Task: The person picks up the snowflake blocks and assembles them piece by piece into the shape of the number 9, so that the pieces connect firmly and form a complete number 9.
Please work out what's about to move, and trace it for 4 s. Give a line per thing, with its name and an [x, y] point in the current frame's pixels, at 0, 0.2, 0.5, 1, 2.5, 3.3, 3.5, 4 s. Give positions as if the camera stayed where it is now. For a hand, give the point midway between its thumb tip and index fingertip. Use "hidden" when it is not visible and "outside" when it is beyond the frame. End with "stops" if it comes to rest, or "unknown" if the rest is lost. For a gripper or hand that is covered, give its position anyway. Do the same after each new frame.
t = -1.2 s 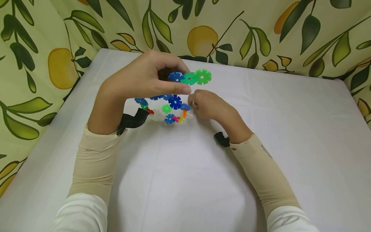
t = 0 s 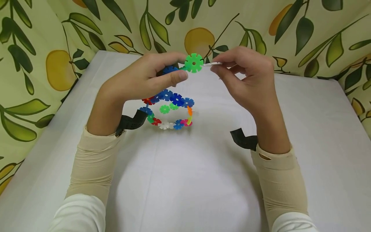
multicolored snowflake block ring with tail: [177, 99] [180, 99] [181, 101] [179, 103] [169, 92] [168, 96] stops
white snowflake block: [210, 64] [211, 63] [212, 63] [211, 72] [192, 62] [180, 48] [184, 51] [193, 68]
green snowflake block: [174, 106] [174, 106] [174, 106] [174, 106] [174, 106] [192, 88] [197, 83] [209, 70]
left hand: [190, 72] [190, 72] [193, 75] [194, 78] [178, 64] [170, 61] [174, 63] [186, 72]
right hand: [216, 64] [217, 63] [218, 60] [216, 67] [187, 97] [191, 111] [195, 111] [215, 69]

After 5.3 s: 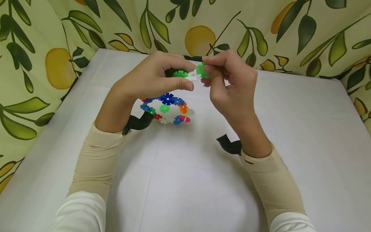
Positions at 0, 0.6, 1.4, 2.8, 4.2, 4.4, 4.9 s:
multicolored snowflake block ring with tail: [167, 99] [166, 97] [155, 107] [158, 98] [162, 99] stops
white snowflake block: [194, 76] [192, 73] [179, 83] [179, 74] [185, 60] [187, 59] [187, 62]
green snowflake block: [202, 70] [199, 68] [192, 80] [192, 71] [196, 56] [197, 56] [197, 59]
green snowflake block: [165, 108] [165, 108] [165, 108] [189, 110] [206, 62] [207, 61] [208, 64]
left hand: [197, 82] [196, 78] [181, 88] [185, 74] [198, 57] stops
right hand: [208, 62] [204, 62] [168, 120] [191, 112] [215, 56] [214, 58] [213, 61]

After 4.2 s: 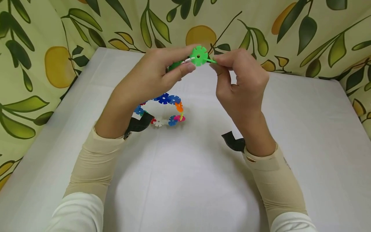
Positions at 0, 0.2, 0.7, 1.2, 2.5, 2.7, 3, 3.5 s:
multicolored snowflake block ring with tail: [164, 99] [164, 99] [164, 97] [168, 96] [199, 124] [200, 125] [202, 130] [203, 118]
white snowflake block: [188, 60] [189, 59] [190, 62] [191, 69] [206, 157] [205, 156] [216, 161] [190, 146]
green snowflake block: [199, 56] [199, 55] [200, 58] [203, 65] [203, 165] [203, 165] [215, 170] [183, 150]
green snowflake block: [212, 61] [212, 61] [211, 64] [215, 75] [194, 170] [194, 169] [208, 177] [174, 148]
left hand: [200, 56] [201, 56] [201, 57] [203, 62] [200, 91] [190, 95] [184, 101] [198, 84]
right hand: [218, 55] [217, 58] [215, 61] [206, 62] [221, 116] [218, 117] [217, 122] [224, 125]

